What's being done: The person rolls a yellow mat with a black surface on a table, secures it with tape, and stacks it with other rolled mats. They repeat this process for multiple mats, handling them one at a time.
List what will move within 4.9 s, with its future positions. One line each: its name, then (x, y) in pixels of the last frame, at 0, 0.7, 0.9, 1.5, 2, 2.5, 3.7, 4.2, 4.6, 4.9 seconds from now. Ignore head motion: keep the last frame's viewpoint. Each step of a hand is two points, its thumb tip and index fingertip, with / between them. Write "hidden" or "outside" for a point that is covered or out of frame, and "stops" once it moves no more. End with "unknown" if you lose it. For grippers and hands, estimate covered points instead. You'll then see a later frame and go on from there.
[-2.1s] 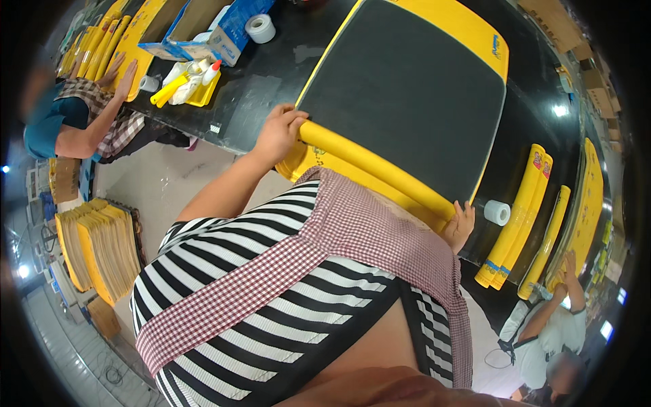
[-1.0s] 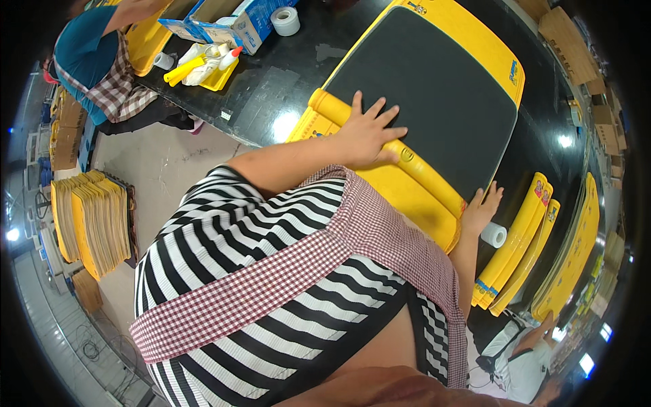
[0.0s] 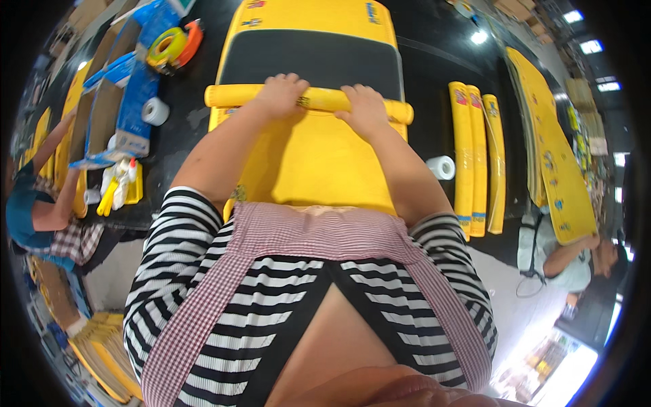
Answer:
yellow mat with black backing: (317, 94) (301, 120) (312, 110) (326, 162) (320, 162) (302, 160) (304, 170) (311, 159) (305, 158) (304, 161)
roll of clear tape: (440, 168) (440, 168) (440, 168) (440, 168) (436, 168) (404, 153) (405, 169) (372, 149) (331, 141) (330, 149)
left hand: (301, 113)/(305, 92) (322, 152)/(330, 122) (316, 133)/(322, 104) (305, 184)/(311, 154) (307, 183)/(313, 153) (311, 187)/(315, 155) (224, 177)/(221, 164) (306, 177)/(309, 147) (304, 162)/(304, 128) (319, 148)/(324, 136)
right hand: (339, 116)/(344, 92) (351, 105)/(354, 92) (353, 126)/(356, 100) (351, 184)/(352, 156) (444, 168)/(438, 155) (397, 150)/(401, 133) (404, 171)/(408, 159) (367, 141)/(371, 119) (324, 136)/(325, 128) (321, 140)/(322, 130)

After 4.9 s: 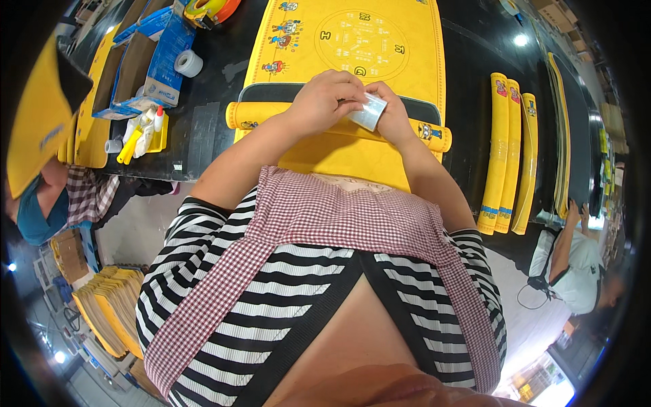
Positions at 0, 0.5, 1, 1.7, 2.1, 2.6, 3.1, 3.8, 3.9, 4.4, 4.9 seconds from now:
yellow mat with black backing: (339, 122) (338, 131) (333, 114) (339, 81) (343, 56) (346, 85) (337, 57) (351, 36) (349, 69) (354, 57) (355, 32)
roll of clear tape: (368, 111) (352, 168) (347, 133) (348, 124) (354, 40) (356, 136) (352, 72) (355, 74) (355, 115) (375, 32) (358, 61)
left hand: (357, 108)/(363, 97) (347, 106)/(344, 100) (315, 135)/(322, 120) (330, 97)/(331, 69) (337, 66)/(339, 40) (332, 100)/(336, 74) (331, 47)/(327, 42) (342, 55)/(341, 38) (340, 86)/(338, 65) (341, 77)/(345, 48) (349, 49)/(346, 30)
right hand: (358, 104)/(360, 94) (345, 151)/(365, 99) (351, 122)/(352, 82) (345, 115)/(346, 92) (350, 43)/(347, 36) (350, 123)/(344, 98) (343, 71)/(345, 53) (352, 74)/(348, 54) (352, 105)/(347, 85) (361, 43)/(366, 28) (355, 62)/(354, 46)

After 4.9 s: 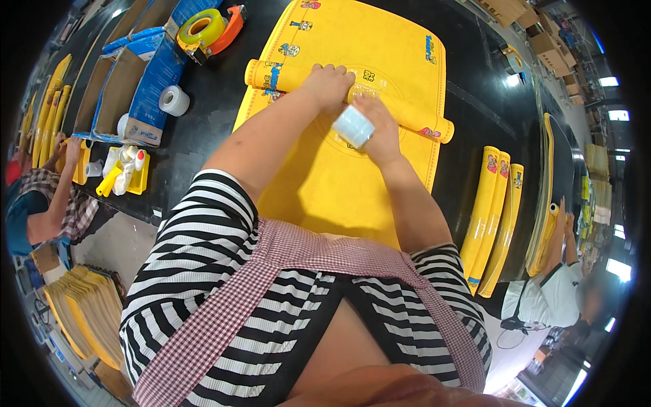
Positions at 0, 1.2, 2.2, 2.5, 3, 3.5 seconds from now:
yellow mat with black backing: (356, 94) (503, 215) (507, 232) stops
roll of clear tape: (353, 126) (490, 235) (453, 234) stops
yellow mat with black backing: (341, 148) (341, 148) (340, 140) (338, 139) (355, 146) (359, 149)
left hand: (346, 107)/(346, 85) (232, 201)/(231, 189) (235, 199)/(229, 187) (244, 204)/(236, 186) (339, 237)/(353, 217) (289, 182)/(282, 147)
right hand: (350, 127)/(351, 110) (495, 237)/(507, 228) (414, 231)/(428, 222) (407, 226)/(425, 216) (363, 172)/(366, 167) (370, 139)/(370, 137)

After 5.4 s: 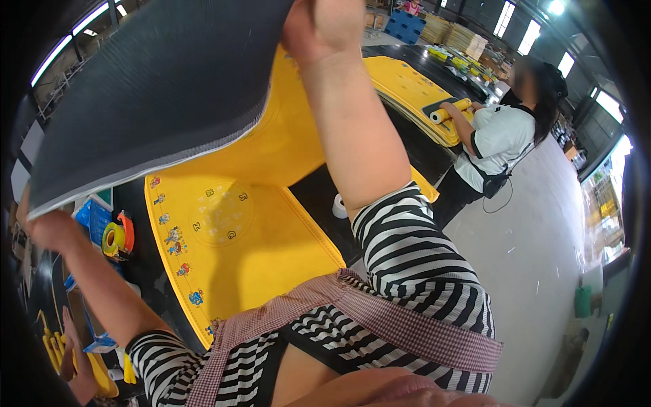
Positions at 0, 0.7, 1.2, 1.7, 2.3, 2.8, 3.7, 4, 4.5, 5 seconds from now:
yellow mat with black backing: (214, 97) (160, 184) (197, 225) (215, 233) (213, 237) (218, 244) (232, 265) stops
right hand: outside (215, 24)/(205, 25) (289, 166)/(278, 160) (318, 238)/(316, 216) (316, 221)/(307, 219) (275, 256)/(266, 244) (287, 284)/(279, 281) (287, 280)/(281, 280) (283, 279)/(279, 276) (286, 287)/(282, 286)

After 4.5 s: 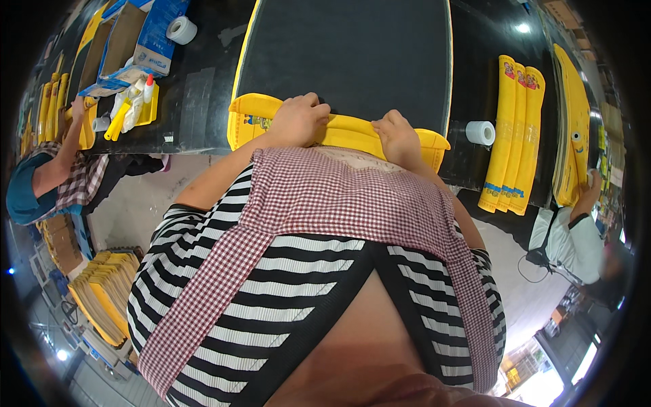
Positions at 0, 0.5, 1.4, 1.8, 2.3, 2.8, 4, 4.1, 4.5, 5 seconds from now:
left hand: (320, 120)/(324, 115) (320, 129)/(325, 126) (311, 134)/(320, 115) (307, 113)/(299, 108) (304, 112)/(293, 112) (297, 110)/(289, 108) (286, 114)/(274, 104) (284, 119)/(276, 107) (276, 105)/(279, 99) (288, 119)/(288, 92)
right hand: (377, 130)/(375, 124) (374, 141)/(371, 136) (381, 145)/(376, 127) (392, 129)/(387, 118) (394, 142)/(393, 127) (405, 131)/(408, 131) (401, 141)/(408, 136) (402, 142)/(408, 136) (409, 125)/(412, 120) (395, 147)/(405, 121)

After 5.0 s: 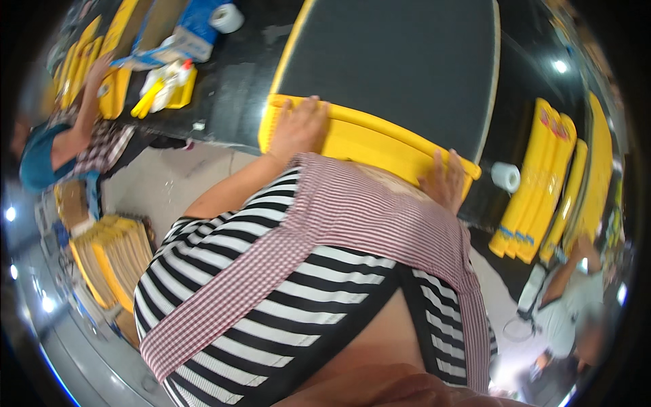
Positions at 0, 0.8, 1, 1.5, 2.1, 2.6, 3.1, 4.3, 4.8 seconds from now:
yellow mat with black backing: (384, 86) (399, 49) (406, 50) (410, 30) (389, 81) (393, 49) (406, 29) (381, 110) (379, 96)
left hand: (321, 130)/(325, 103) (366, 58)/(362, 51) (355, 75)/(361, 47) (367, 49)/(370, 30) (366, 104)/(366, 80) (397, 77)/(395, 46) (388, 49)/(392, 30) (277, 89)/(277, 81) (335, 91)/(340, 67)
right hand: (421, 175)/(436, 151) (422, 116)/(449, 90) (419, 100)/(449, 75) (433, 74)/(439, 60) (433, 135)/(441, 118) (432, 70)/(444, 50) (425, 61)/(435, 42) (459, 174)/(460, 170) (419, 136)/(427, 113)

